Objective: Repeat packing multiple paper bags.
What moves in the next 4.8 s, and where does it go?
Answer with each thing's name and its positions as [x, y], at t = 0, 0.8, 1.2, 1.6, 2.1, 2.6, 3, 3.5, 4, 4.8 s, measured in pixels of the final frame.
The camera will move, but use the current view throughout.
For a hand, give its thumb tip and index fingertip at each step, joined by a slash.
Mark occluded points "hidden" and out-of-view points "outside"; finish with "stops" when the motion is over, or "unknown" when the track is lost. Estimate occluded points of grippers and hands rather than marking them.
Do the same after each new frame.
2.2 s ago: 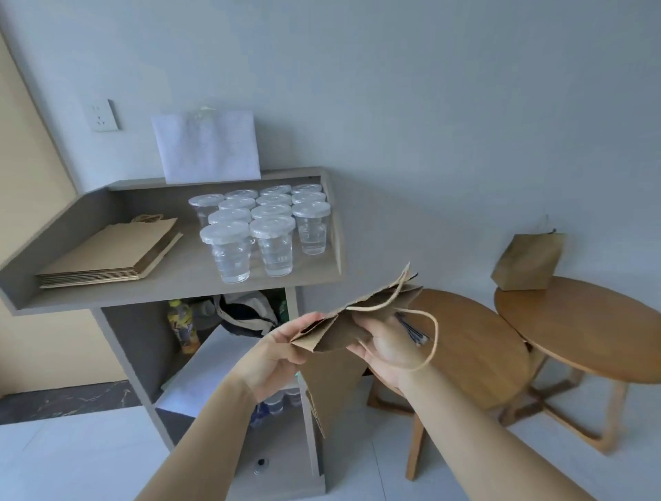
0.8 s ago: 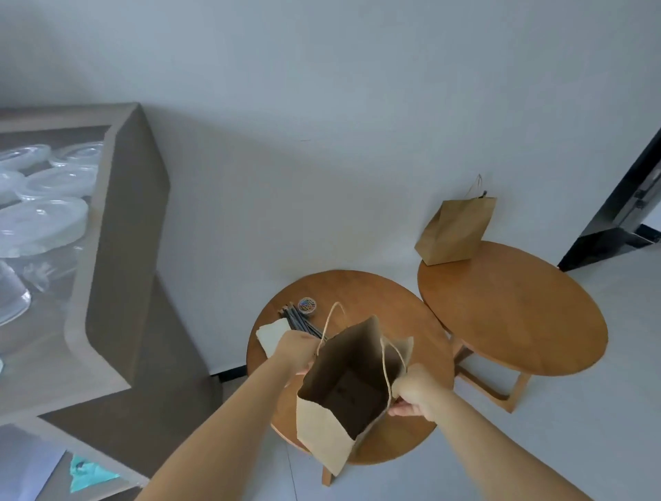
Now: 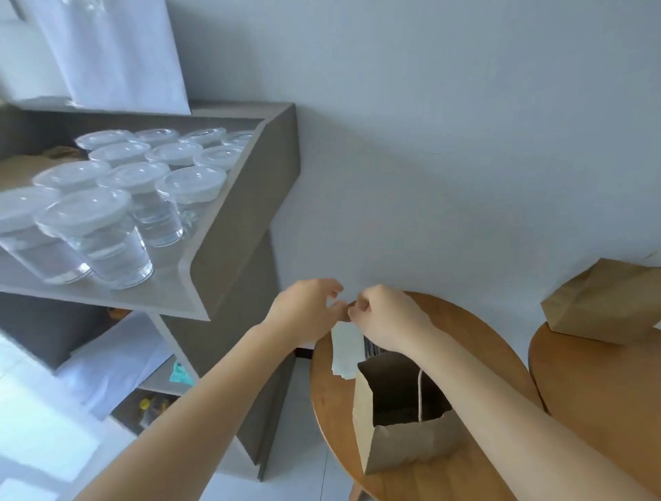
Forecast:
brown paper bag with handles: [408, 415] [408, 415] [408, 415] [408, 415] [416, 422] [413, 408] [408, 400] [401, 412] [412, 412] [428, 428]
clear lidded plastic cup: [101, 238] [99, 234] [88, 277] [301, 339] [505, 356] [454, 338] [426, 395] [413, 375] [405, 363] [406, 411]
left hand: [345, 295]/[343, 282] [135, 247]/[99, 224] [132, 299]/[99, 253] [330, 380]/[305, 311] [393, 373]/[396, 359] [429, 430]/[396, 357] [419, 428]/[388, 354] [407, 405]/[412, 376] [393, 414]/[386, 433] [383, 394]/[374, 406]
right hand: [352, 305]/[363, 319] [73, 225]/[89, 199] [36, 300]/[52, 212] [285, 384]/[276, 280] [480, 377]/[510, 308] [436, 350]/[473, 301] [422, 416]/[421, 364] [408, 396]/[410, 344] [388, 379]/[415, 335] [418, 428]/[410, 380]

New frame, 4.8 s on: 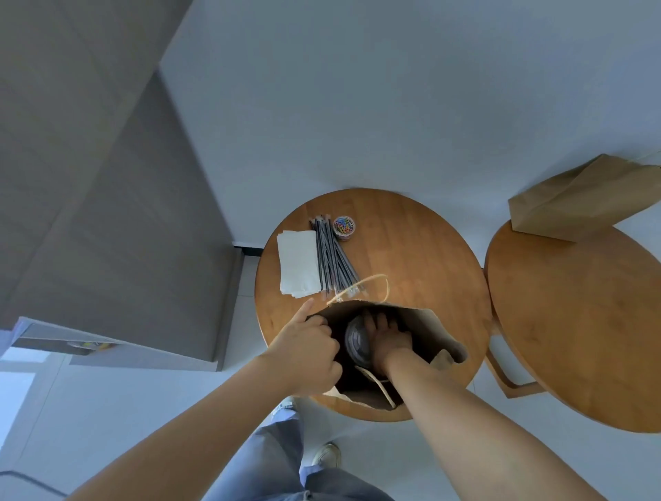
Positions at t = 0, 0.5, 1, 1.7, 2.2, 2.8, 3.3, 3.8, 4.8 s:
brown paper bag with handles: [384, 353] [350, 340] stops
white paper napkin: [299, 262] [299, 262] [299, 262] [299, 262] [299, 262] [301, 255] [306, 249] [305, 235] [446, 288]
wrapped black straw: hidden hidden hidden hidden hidden [329, 240] [319, 242] [305, 230] [473, 282]
left hand: [339, 350]/[327, 356] [291, 341]/[301, 324] [269, 298]/[273, 288] [294, 264]/[284, 260] [290, 262]/[281, 260] [288, 242]/[288, 247] [297, 240]/[296, 246] [300, 226]/[305, 220] [337, 324]/[348, 319]
right hand: [374, 355]/[368, 304] [306, 301]/[307, 303] [302, 248]/[304, 256] [322, 257]/[317, 260] [323, 267]/[323, 271] [334, 257]/[329, 255] [324, 256]/[326, 249] [299, 243]/[307, 246] [471, 278]/[469, 271]

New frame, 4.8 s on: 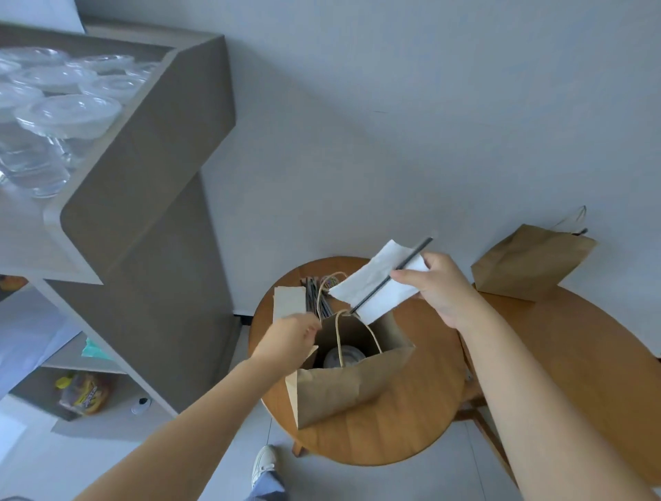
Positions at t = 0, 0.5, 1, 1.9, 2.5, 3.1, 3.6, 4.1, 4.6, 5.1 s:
brown paper bag with handles: [346, 370] [344, 372] [346, 361] [346, 418] stops
white paper napkin: [378, 282] [351, 326] [319, 341] hidden hidden hidden hidden hidden hidden hidden
wrapped black straw: [393, 275] [368, 314] [325, 340] hidden hidden hidden hidden hidden hidden hidden
left hand: [309, 324]/[319, 325] [344, 392]/[306, 320] [330, 385]/[306, 312] [304, 279]/[306, 284] [303, 290]/[301, 298] [303, 295]/[303, 303] [305, 301]/[305, 308] [305, 300]/[304, 307] [308, 293]/[310, 299] [323, 281]/[324, 289]
right hand: [391, 272]/[388, 266] [365, 318]/[359, 313] [322, 338]/[326, 345] [329, 269]/[327, 272] [325, 279]/[321, 283] [331, 282]/[327, 282] [329, 285]/[329, 287] [332, 284]/[328, 286] [328, 283]/[329, 286] [327, 274]/[325, 273]

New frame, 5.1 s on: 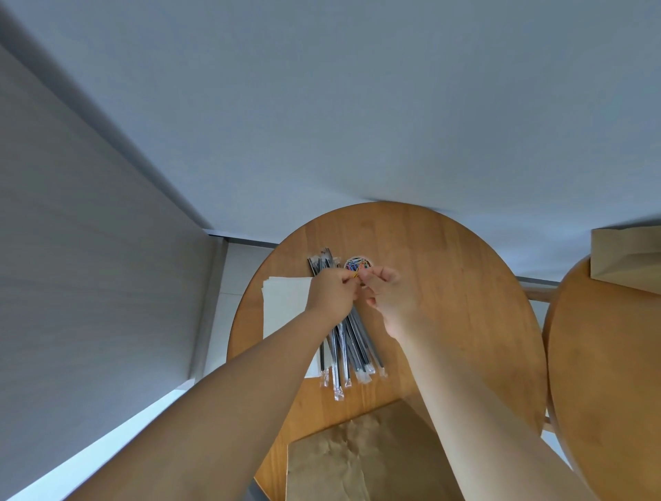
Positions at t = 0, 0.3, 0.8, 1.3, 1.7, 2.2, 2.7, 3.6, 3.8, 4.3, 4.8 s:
brown paper bag with handles: [367, 457] [367, 457] [367, 457] [388, 466] [380, 451] [383, 473] [387, 483] outside outside outside outside
pink paper clip: [364, 271] [382, 264] [402, 315] outside outside outside outside outside outside outside outside
left hand: [352, 281]/[353, 296] [350, 286]/[353, 297] [372, 357]/[380, 357] outside outside outside outside outside outside outside outside
right hand: [360, 273]/[359, 276] [377, 271]/[377, 277] [403, 318]/[390, 294] outside outside outside outside outside outside outside outside

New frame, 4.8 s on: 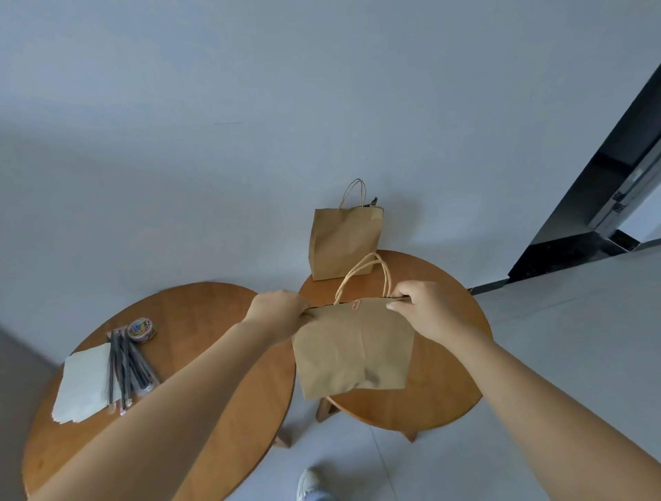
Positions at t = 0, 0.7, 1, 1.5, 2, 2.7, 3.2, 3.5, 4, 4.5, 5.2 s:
brown paper bag with handles: [353, 346] [349, 268] stops
pink paper clip: [355, 305] [354, 237] [350, 239] [350, 236] [350, 236] hidden hidden hidden hidden hidden hidden
left hand: [311, 306]/[298, 316] [324, 242]/[314, 249] [321, 242]/[314, 249] [323, 251]/[316, 230] [269, 303]/[258, 261] unknown
right hand: [389, 303]/[400, 310] [376, 234]/[383, 240] [371, 230]/[374, 239] [363, 242]/[364, 240] [314, 284]/[318, 286] unknown

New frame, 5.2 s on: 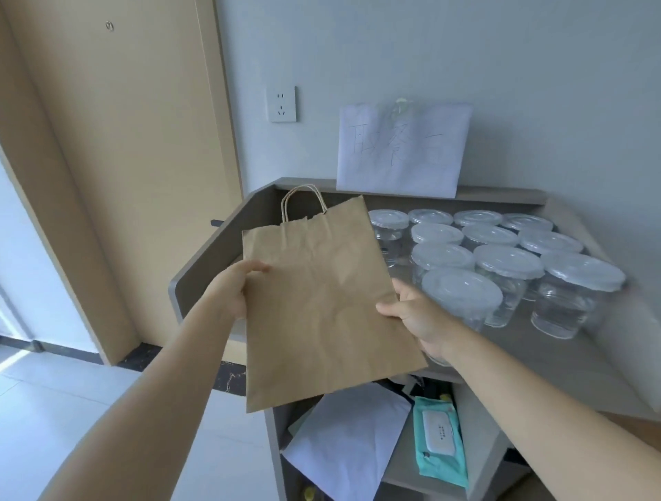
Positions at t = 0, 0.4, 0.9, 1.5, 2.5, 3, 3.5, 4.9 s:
brown paper bag with handles: [322, 305] [397, 411] outside outside outside outside outside hidden
clear lidded plastic cup: [460, 308] [460, 308] [460, 308] [460, 308] [460, 308] [460, 308] [460, 308] outside
left hand: [271, 270]/[273, 270] [331, 368]/[346, 349] outside outside outside outside outside outside/[648, 331]
right hand: [375, 307]/[365, 286] [492, 391]/[501, 369] outside outside outside outside outside outside/[641, 304]

